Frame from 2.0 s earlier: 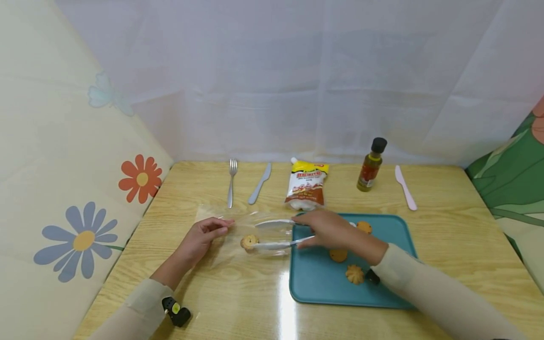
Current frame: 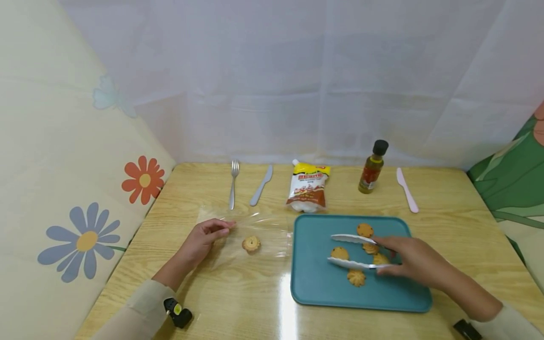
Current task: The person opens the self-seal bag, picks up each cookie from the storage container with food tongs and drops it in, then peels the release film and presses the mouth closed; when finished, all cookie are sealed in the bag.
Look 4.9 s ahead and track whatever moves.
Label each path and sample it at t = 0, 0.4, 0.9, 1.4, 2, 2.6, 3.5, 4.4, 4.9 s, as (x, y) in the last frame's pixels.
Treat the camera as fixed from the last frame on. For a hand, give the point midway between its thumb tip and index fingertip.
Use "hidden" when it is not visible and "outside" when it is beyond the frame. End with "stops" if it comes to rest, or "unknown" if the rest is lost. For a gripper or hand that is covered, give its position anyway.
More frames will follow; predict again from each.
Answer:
white-tipped food tongs: (374, 253) (376, 254) (376, 254) (376, 254) (377, 254) (371, 248) (335, 236) (295, 232) (285, 234)
golden round cookie: (340, 254) (340, 254) (340, 253) (339, 253) (340, 252) (333, 246) (300, 238) (263, 236) (251, 240)
right hand: (354, 253) (355, 255) (355, 255) (355, 255) (356, 254) (349, 249) (315, 236) (278, 231) (265, 233)

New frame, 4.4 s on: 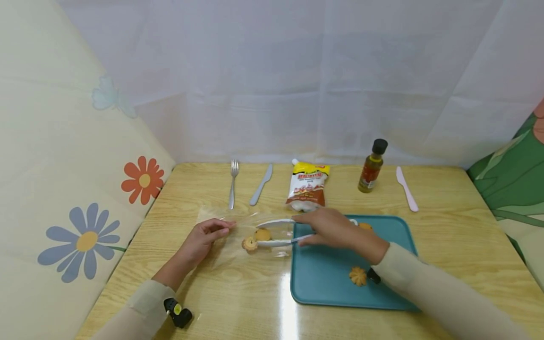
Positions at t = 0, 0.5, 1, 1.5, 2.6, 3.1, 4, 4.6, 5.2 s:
white-tipped food tongs: (294, 231) (285, 234) (286, 234) (302, 234) (357, 237) (384, 235) (401, 231) (398, 229) (397, 230)
golden round cookie: (263, 236) (251, 240) stops
right hand: (277, 230) (264, 233) (267, 233) (283, 234) (336, 237) (361, 235) (380, 231) (375, 229) (375, 229)

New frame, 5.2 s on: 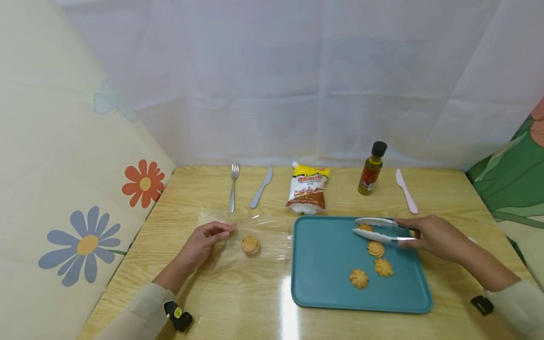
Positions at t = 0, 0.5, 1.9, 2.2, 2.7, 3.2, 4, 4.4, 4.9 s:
white-tipped food tongs: (397, 231) (387, 229) (320, 229) (306, 230) (296, 231) (301, 234) (333, 233) (352, 241) (378, 256)
browned round cookie: (365, 229) (354, 227) (290, 233) (276, 237) (268, 240) (271, 241) (278, 244) stops
right hand: (376, 231) (366, 229) (300, 229) (286, 231) (276, 231) (283, 232) (313, 234) (332, 240) (357, 256)

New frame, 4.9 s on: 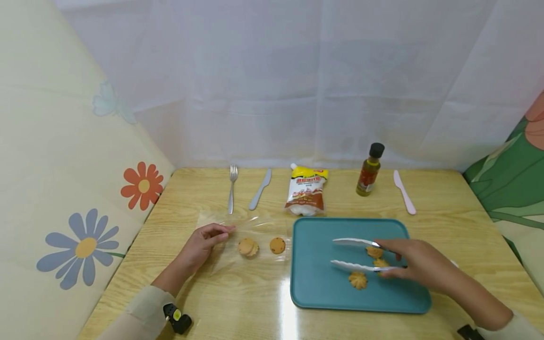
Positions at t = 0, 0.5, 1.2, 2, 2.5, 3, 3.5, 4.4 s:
white-tipped food tongs: (377, 257) (390, 275) (395, 277) (393, 274) (383, 263) (366, 247) (341, 236) (304, 234)
flower-shaped cookie: (358, 280) (358, 280) (358, 276) (357, 274) (347, 263) (331, 250) (308, 241) (273, 242)
right hand: (356, 257) (370, 275) (375, 277) (373, 274) (363, 262) (346, 247) (323, 237) (284, 234)

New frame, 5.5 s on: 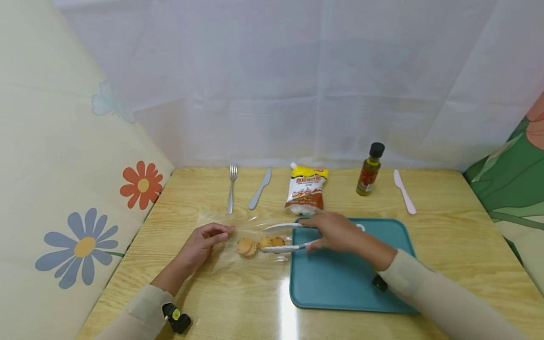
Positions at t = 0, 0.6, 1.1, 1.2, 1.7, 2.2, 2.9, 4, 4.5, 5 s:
white-tipped food tongs: (303, 236) (321, 241) (342, 246) (348, 248) (374, 253) (398, 257) (409, 252) (406, 251) (392, 247) (365, 238)
swirl cookie: (374, 250) (374, 250) (374, 250) (374, 250) (374, 250) (374, 250) (374, 250) (374, 246) (359, 241) (335, 237)
right hand: (285, 236) (302, 240) (323, 246) (328, 247) (354, 253) (379, 257) (389, 253) (385, 252) (370, 246) (346, 237)

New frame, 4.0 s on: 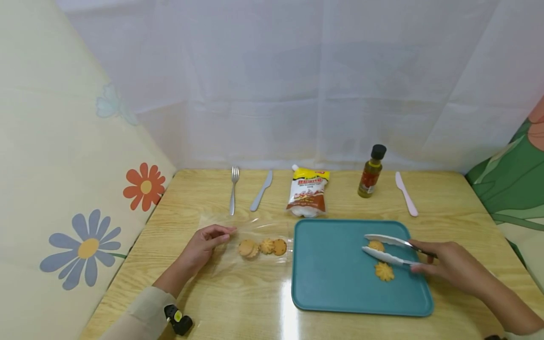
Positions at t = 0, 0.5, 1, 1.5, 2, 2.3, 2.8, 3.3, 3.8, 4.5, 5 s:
white-tipped food tongs: (408, 253) (393, 248) (367, 240) (340, 235) (316, 234) (305, 234) (291, 237) (293, 237) (312, 240) (345, 245) (369, 252)
swirl cookie: (376, 247) (361, 243) (337, 238) (310, 237) (286, 238) (276, 239) (265, 242) stops
right hand: (387, 254) (371, 248) (347, 239) (321, 235) (296, 235) (283, 233) (272, 235) (276, 236) (294, 240) (326, 245) (350, 252)

